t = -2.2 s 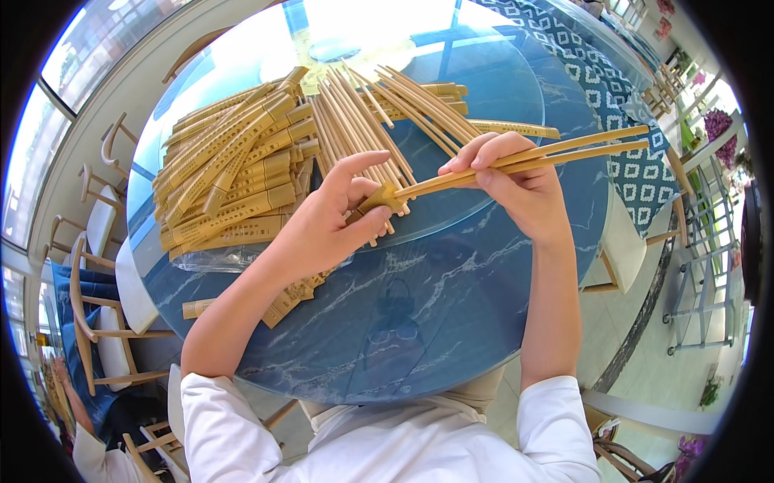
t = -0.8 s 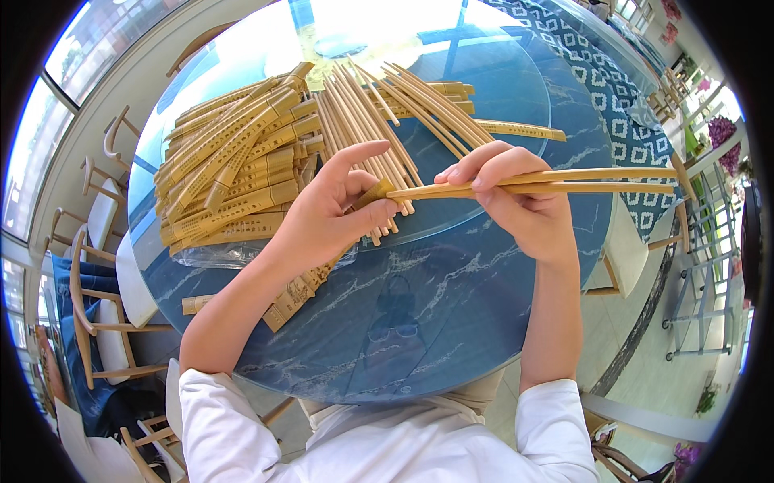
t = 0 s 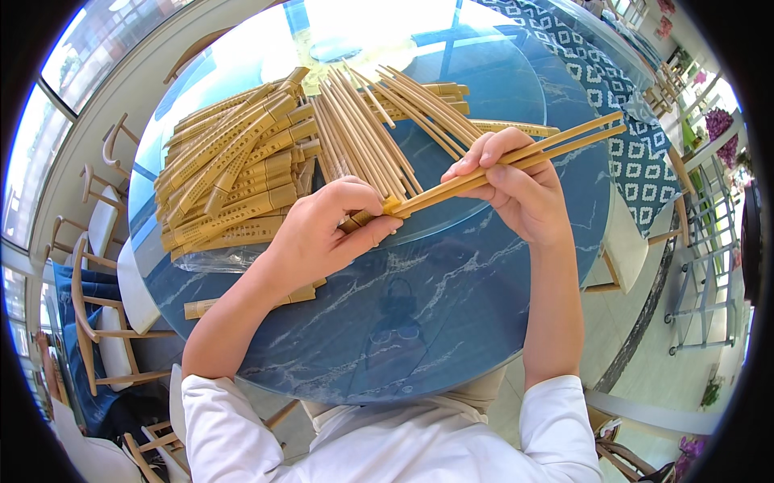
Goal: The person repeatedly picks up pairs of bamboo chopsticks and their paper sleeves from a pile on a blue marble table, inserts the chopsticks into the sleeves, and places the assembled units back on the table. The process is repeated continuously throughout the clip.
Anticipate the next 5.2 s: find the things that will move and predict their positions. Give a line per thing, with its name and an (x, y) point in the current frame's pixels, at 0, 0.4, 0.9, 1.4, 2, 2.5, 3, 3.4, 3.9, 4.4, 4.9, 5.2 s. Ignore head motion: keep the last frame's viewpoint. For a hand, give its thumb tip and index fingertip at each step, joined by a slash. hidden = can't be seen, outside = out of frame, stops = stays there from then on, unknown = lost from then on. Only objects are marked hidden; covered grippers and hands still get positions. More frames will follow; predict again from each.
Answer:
pair of bamboo chopsticks: (510, 163) (514, 161) (528, 170) (525, 169) (516, 164) (529, 166) (522, 167) (510, 160) (478, 147) (463, 149) (448, 155) (417, 172)
printed tan paper sleeve: (353, 222) (357, 223) (352, 220) (352, 221) (388, 217) (362, 213) (366, 214) (365, 220) (373, 213) (354, 202) (355, 200) (338, 229)
left hand: (386, 229)/(380, 197) (391, 231)/(388, 211) (391, 228)/(387, 202) (389, 225)/(387, 183) (392, 236)/(386, 214) (388, 226)/(389, 201) (391, 222)/(398, 187) (387, 229)/(401, 186) (381, 228)/(391, 184) (370, 216)/(374, 175) (365, 213)/(371, 168) (368, 213)/(371, 169)
right hand: (491, 167)/(484, 159) (488, 167)/(484, 161) (495, 179)/(494, 171) (491, 182)/(491, 174) (489, 171)/(489, 165) (479, 180)/(480, 173) (474, 183)/(472, 173) (469, 175)/(463, 167) (445, 158)/(438, 162) (425, 154)/(420, 167) (509, 106)/(492, 104) (497, 114)/(474, 108)

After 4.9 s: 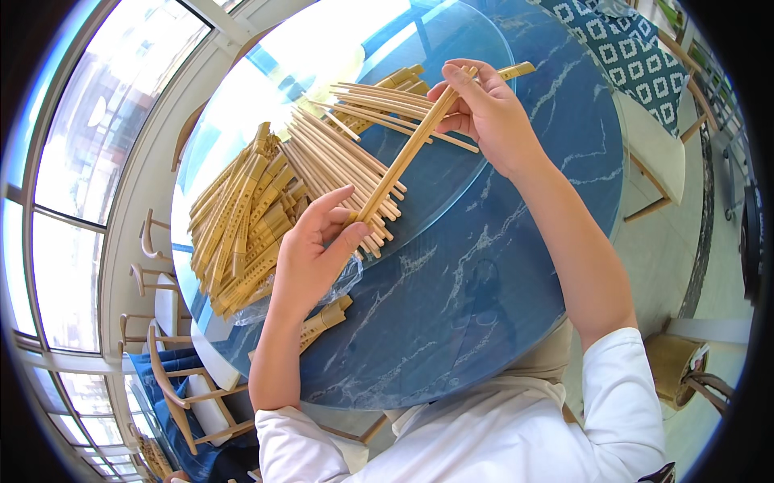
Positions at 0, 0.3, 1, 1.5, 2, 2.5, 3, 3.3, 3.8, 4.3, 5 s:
pair of bamboo chopsticks: (412, 145) (393, 172) (389, 192) (379, 188) hidden hidden hidden hidden hidden hidden hidden
printed tan paper sleeve: (346, 222) (341, 253) (348, 240) (358, 209) (371, 210) (361, 217) (346, 225) (339, 226) (332, 237) (333, 250) (367, 193)
left hand: (359, 230)/(349, 188) (362, 229)/(351, 188) (373, 212)/(366, 174) (371, 208)/(363, 163) (378, 217)/(358, 161) (378, 224)/(357, 198) (354, 239)/(332, 227) (344, 243)/(324, 231) (338, 251)/(320, 240) (348, 251)/(331, 248) (331, 245)/(310, 257)
right hand: (444, 69)/(433, 74) (440, 82)/(421, 86) (409, 128)/(398, 136) (391, 166)/(375, 153) (400, 197)/(377, 174) (406, 137)/(397, 126) (399, 132)/(401, 129) (401, 140)/(387, 131) (394, 190)/(370, 153) (374, 221)/(346, 196) (419, 107)/(415, 117)

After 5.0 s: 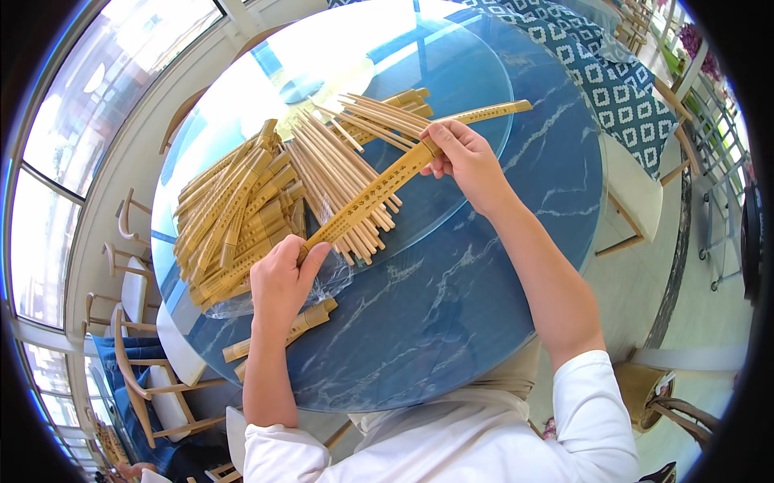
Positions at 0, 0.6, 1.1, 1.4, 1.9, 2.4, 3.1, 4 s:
printed tan paper sleeve: (366, 202) (391, 187) (411, 196) (372, 202) (352, 221) (313, 229) (284, 231) (265, 236)
left hand: (324, 246)/(301, 256) (339, 247)/(340, 263) (347, 252)/(345, 270) (316, 239)/(317, 262) (338, 255)/(320, 235) (309, 243)/(305, 208) (281, 244)/(279, 226) (299, 297)/(288, 275)
right hand: (428, 129)/(421, 137) (355, 230)/(344, 200) (356, 237)/(349, 215) (451, 121)/(450, 106) (411, 172)/(390, 154) (370, 219)/(350, 202) (383, 207)/(377, 198) (384, 206)/(377, 197)

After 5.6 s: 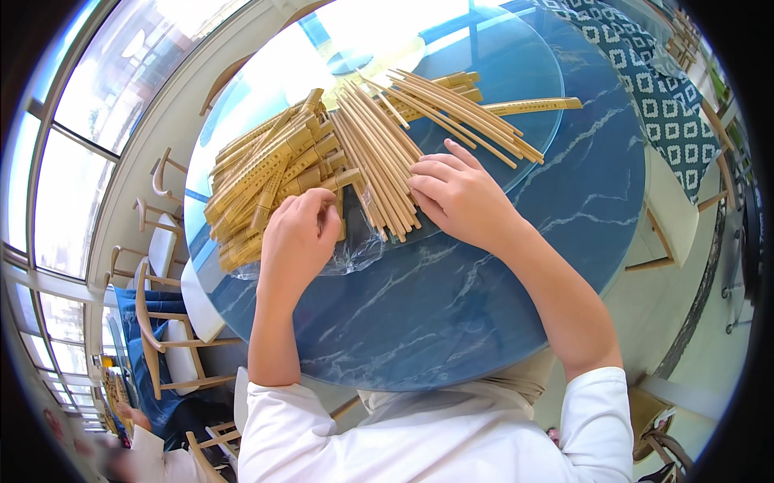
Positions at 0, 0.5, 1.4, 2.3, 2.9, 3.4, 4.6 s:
printed tan paper sleeve: hidden (341, 221) (330, 243) (368, 214) (349, 223) (360, 226) (355, 225)
pair of bamboo chopsticks: hidden hidden hidden hidden (452, 102) (480, 91) (525, 104)
left hand: (332, 215)/(329, 201) (339, 233)/(334, 223) (398, 250)/(382, 236) (360, 225)/(363, 195) (354, 225)/(363, 197) (369, 228)/(368, 195) (369, 229)/(367, 205)
right hand: (418, 192)/(417, 188) (406, 218)/(396, 209) (402, 233)/(382, 218) (420, 184)/(405, 168) (490, 136)/(491, 128) (527, 88)/(524, 80) (466, 128)/(467, 124)

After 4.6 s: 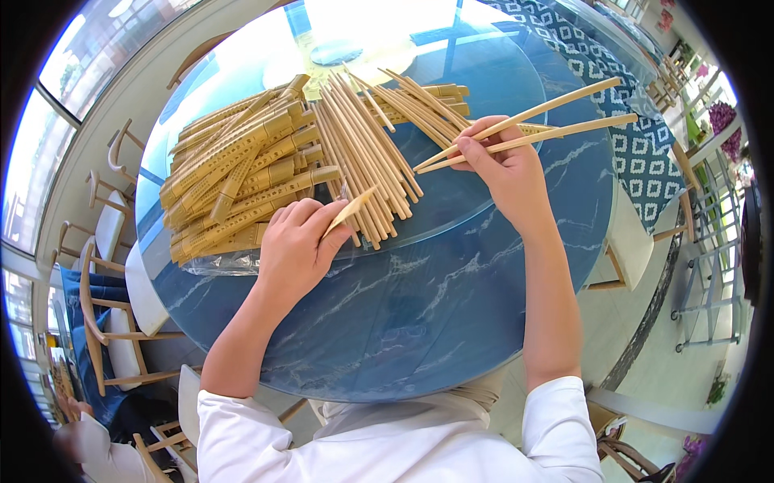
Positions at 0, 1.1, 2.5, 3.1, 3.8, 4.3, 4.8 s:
printed tan paper sleeve: (329, 225) (328, 258) (305, 243) (303, 246) (307, 246) (313, 272) (325, 269)
pair of bamboo chopsticks: (526, 129) (493, 147) (474, 157) (473, 161) (470, 169) (467, 172) (473, 176)
left hand: (344, 230)/(344, 205) (345, 272)/(351, 242) (354, 240)/(350, 201) (365, 247)/(351, 212) (348, 238)/(345, 207) (342, 230)/(346, 199) (342, 233)/(345, 199)
right hand: (464, 142)/(464, 137) (475, 138)/(459, 134) (434, 163)/(424, 154) (427, 171)/(419, 164) (419, 180)/(413, 169) (423, 181)/(417, 168) (422, 189)/(415, 175)

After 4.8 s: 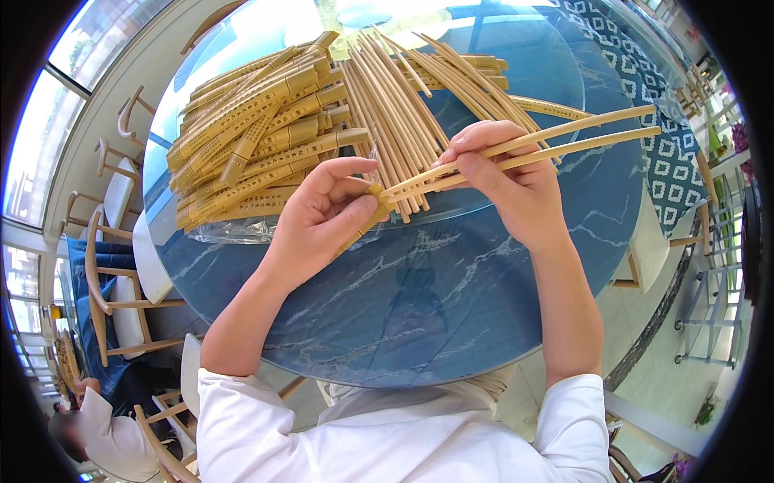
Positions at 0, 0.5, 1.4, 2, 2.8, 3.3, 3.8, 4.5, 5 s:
printed tan paper sleeve: (345, 242) (367, 288) (349, 289) (353, 290) (346, 289) (343, 281) (334, 217) (323, 208) (322, 208)
pair of bamboo chopsticks: (520, 152) (527, 156) (525, 159) (525, 164) (515, 143) (516, 134) (545, 120) (511, 128) (545, 131)
left hand: (366, 204)/(372, 165) (378, 221)/(371, 144) (375, 210)/(361, 133) (373, 211)/(365, 140) (377, 219)/(369, 142) (384, 220)/(374, 148) (358, 234)/(358, 169) (385, 201)/(389, 158) (382, 201)/(382, 156)
right hand: (463, 161)/(456, 144) (461, 170)/(457, 152) (454, 177)/(451, 162) (461, 181)/(458, 166) (469, 154)/(458, 142) (471, 141)/(463, 134) (514, 110)/(503, 100) (473, 126)/(464, 125) (500, 129)/(491, 113)

